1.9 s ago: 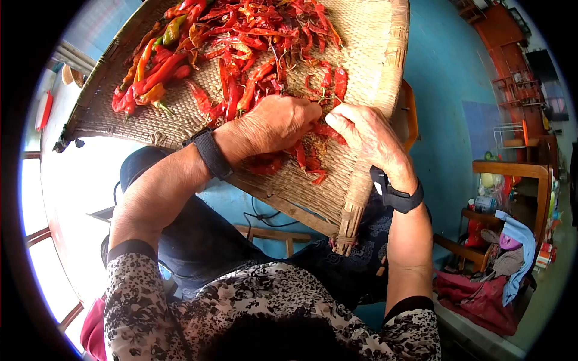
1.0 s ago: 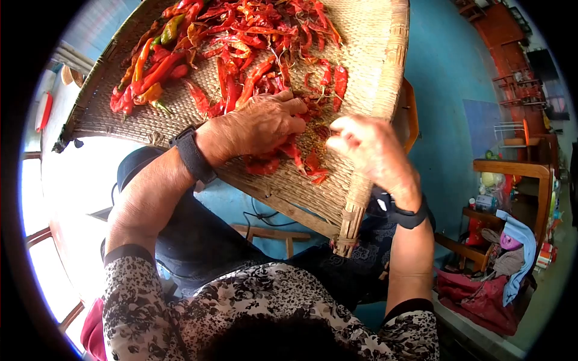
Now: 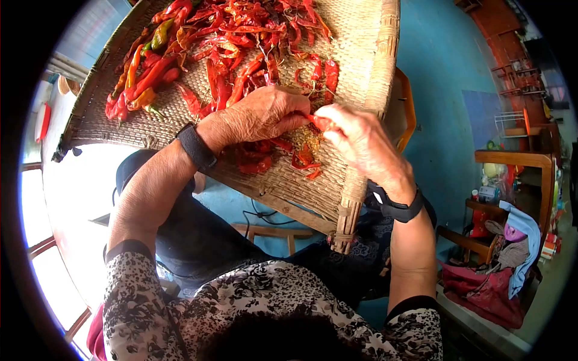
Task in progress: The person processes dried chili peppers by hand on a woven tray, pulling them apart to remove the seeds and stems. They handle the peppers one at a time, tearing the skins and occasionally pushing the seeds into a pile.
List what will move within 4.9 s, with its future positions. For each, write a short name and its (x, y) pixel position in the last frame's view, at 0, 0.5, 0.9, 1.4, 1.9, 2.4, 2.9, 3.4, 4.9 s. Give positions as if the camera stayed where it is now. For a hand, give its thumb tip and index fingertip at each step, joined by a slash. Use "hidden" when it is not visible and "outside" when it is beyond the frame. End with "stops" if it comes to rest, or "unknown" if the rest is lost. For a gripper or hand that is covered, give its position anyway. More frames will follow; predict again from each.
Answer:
dried red chili pepper: (315, 121) (306, 128) (445, 82) hidden hidden hidden hidden hidden hidden
left hand: (304, 122)/(301, 114) (307, 130)/(309, 120) (289, 116)/(306, 92) (295, 109)/(296, 101) (302, 115)/(305, 106) (295, 108)/(300, 100) (291, 108)/(299, 100) (284, 104)/(292, 94) (321, 131)/(321, 122)
right hand: (327, 123)/(329, 123) (312, 139)/(316, 134) (432, 79)/(449, 68) (330, 115)/(335, 108) (324, 137)/(325, 132) (327, 139)/(323, 128) (327, 140)/(322, 128) (327, 140)/(323, 130) (317, 102)/(320, 108)

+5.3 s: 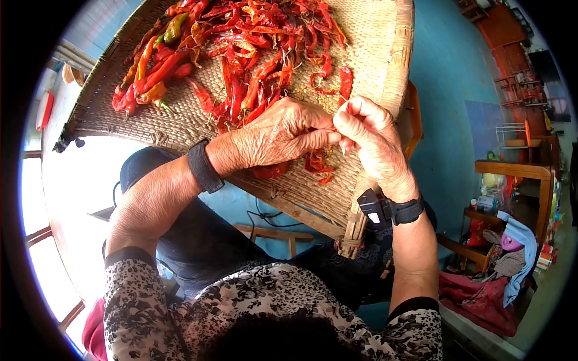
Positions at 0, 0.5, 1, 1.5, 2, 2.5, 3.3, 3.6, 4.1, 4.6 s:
left hand: (339, 139)/(338, 137) (336, 146)/(331, 143) (328, 140)/(320, 129) (321, 143)/(314, 131) (307, 148)/(313, 134) (306, 148)/(316, 135) (309, 150)/(316, 136) (308, 151)/(313, 136) (309, 150)/(310, 137) (313, 145)/(306, 137)
right hand: (336, 111)/(338, 122) (331, 114)/(332, 127) (329, 113)/(328, 122) (320, 127)/(328, 125) (317, 139)/(325, 132) (318, 140)/(326, 133) (319, 142)/(329, 135) stops

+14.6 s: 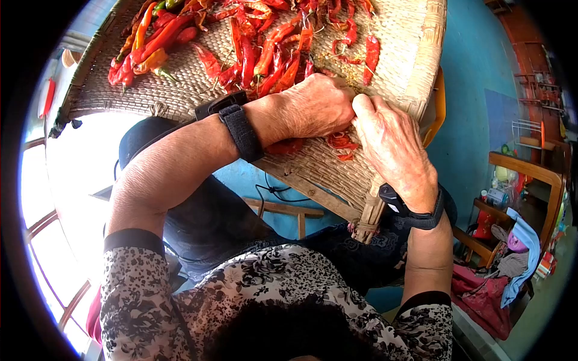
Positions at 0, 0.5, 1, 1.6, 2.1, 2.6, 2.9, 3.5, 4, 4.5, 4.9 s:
small red chili piece: hidden hidden hidden hidden hidden (373, 89) (410, 84) (463, 82) hidden hidden hidden
red chili skin scrap: hidden hidden hidden hidden hidden hidden hidden hidden hidden (346, 71) (366, 78)
left hand: (345, 116)/(335, 107) (342, 115)/(336, 108) (345, 117)/(335, 109) (345, 116)/(335, 108) (346, 116)/(336, 108) (363, 98)/(350, 88) (361, 89)/(341, 83) (341, 107)/(350, 92) (335, 86)/(336, 80) (344, 76)/(352, 67) (353, 89)/(362, 81)
right hand: (366, 116)/(362, 101) (365, 119)/(361, 101) (366, 118)/(361, 101) (366, 118)/(361, 101) (366, 117)/(362, 103) (377, 85)/(385, 83) (386, 81)/(392, 70) (470, 81)/(475, 78) (371, 109)/(377, 97) (373, 107)/(375, 98) (364, 103)/(372, 96)

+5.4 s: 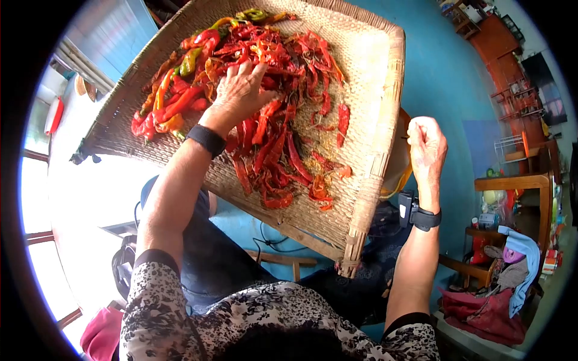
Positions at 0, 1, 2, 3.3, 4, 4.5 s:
pile of dried red chilies: (266, 63) (310, 78) stops
left hand: (271, 93)/(265, 61) (330, 146)/(334, 138) (328, 152)/(330, 142) (296, 134)/(294, 110) (280, 116)/(292, 99) (330, 143)/(337, 126)
right hand: (410, 119)/(411, 123) (373, 131)/(374, 131) (329, 140)/(337, 134) (389, 119)/(391, 119) (364, 126)/(366, 112) (341, 123)/(342, 125)

